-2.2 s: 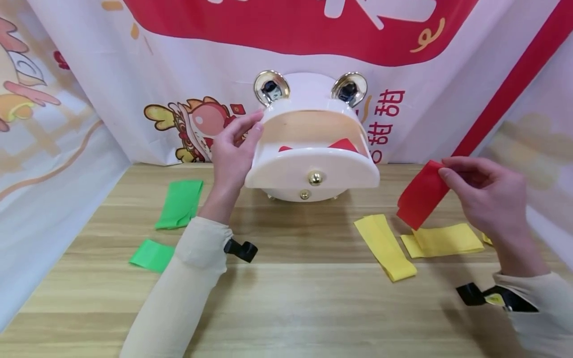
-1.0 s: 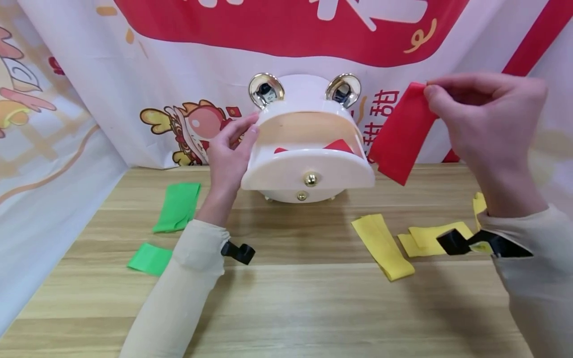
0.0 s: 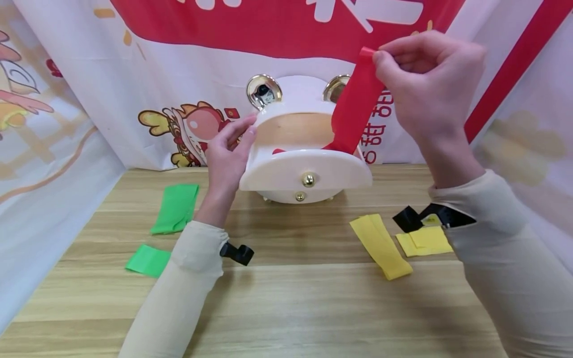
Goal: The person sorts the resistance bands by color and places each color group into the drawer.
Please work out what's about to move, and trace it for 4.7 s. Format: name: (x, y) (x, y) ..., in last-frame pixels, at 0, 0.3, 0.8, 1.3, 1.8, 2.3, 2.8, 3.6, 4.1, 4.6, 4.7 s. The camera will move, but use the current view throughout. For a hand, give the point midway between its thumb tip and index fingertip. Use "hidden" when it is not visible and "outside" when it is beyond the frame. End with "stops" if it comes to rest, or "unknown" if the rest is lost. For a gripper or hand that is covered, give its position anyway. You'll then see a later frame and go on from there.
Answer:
red resistance band: (355, 103) (358, 109) (358, 108) (361, 106) (332, 125) (306, 137) (287, 145) (297, 138) (277, 144) (272, 148) (279, 145)
right hand: (378, 43) (380, 56) (379, 54) (384, 50) (338, 89) (306, 118) (288, 136) (299, 119) (279, 132) (275, 137) (277, 140)

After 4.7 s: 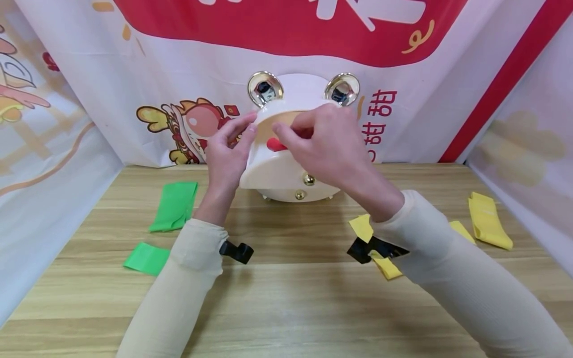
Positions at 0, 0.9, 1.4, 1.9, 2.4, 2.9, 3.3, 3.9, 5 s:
white semicircular drawer with gold knob: (301, 169) (301, 169) (301, 169) (301, 169) (306, 166) (306, 161) (307, 151) (304, 141) (304, 131)
right hand: (278, 137) (282, 128) (295, 118) (319, 148) (306, 181) (303, 176) (304, 164) (301, 151) (299, 141)

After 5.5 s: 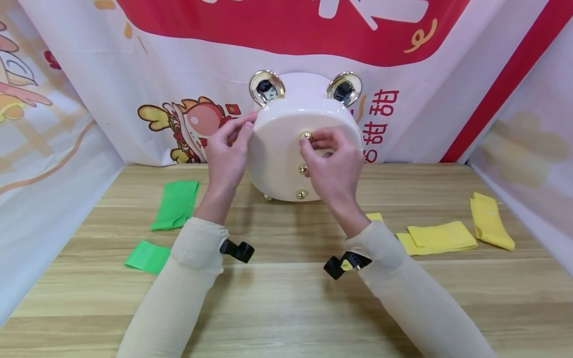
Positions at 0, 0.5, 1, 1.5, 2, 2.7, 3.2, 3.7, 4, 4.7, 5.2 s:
white rectangular drawer with gold knob: (301, 167) (301, 167) (301, 167) (304, 165) (304, 166) (305, 177) (306, 182) stops
right hand: (301, 139) (301, 142) (299, 171) (297, 169) (296, 171) (299, 189) (301, 198) (300, 202) (300, 202) (336, 195) (401, 181)

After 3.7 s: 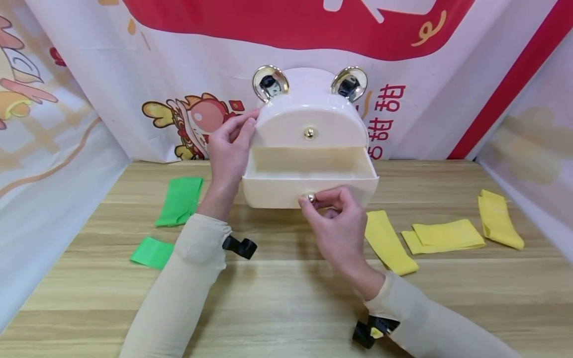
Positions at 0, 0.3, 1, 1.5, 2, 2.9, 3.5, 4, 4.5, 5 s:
yellow resistance band: (387, 242) (387, 242) (387, 242) (387, 242) (387, 242) (389, 246) (391, 247) (390, 244) (395, 232) (395, 215)
right hand: (303, 199) (304, 199) (340, 192) (407, 178) (377, 195) (370, 213) (380, 213) (380, 211) (393, 198) (398, 183)

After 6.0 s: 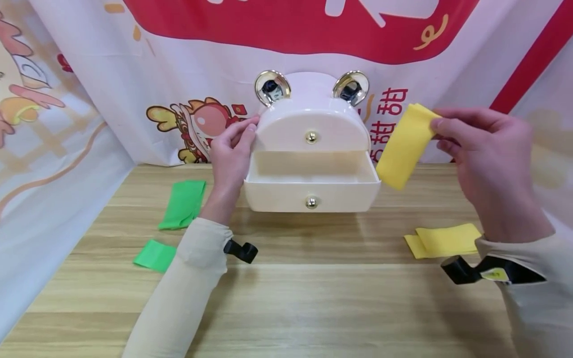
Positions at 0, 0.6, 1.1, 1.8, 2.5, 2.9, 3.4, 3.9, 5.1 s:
yellow resistance band: (406, 146) (380, 123) (368, 136) (354, 144) (336, 162) (313, 167) (287, 173) hidden (333, 179)
right hand: (432, 108) (407, 83) (385, 100) (372, 113) (342, 149) (318, 160) (292, 166) (290, 167) (411, 165)

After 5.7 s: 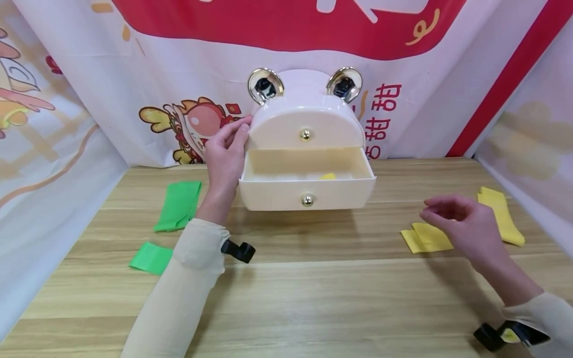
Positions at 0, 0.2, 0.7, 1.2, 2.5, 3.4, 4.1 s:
yellow resistance band: (428, 238) (428, 238) (416, 239) (415, 241) (431, 233) (396, 198) (396, 147)
right hand: (417, 208) (415, 220) (414, 232) (412, 238) (428, 227) (422, 171) (418, 106)

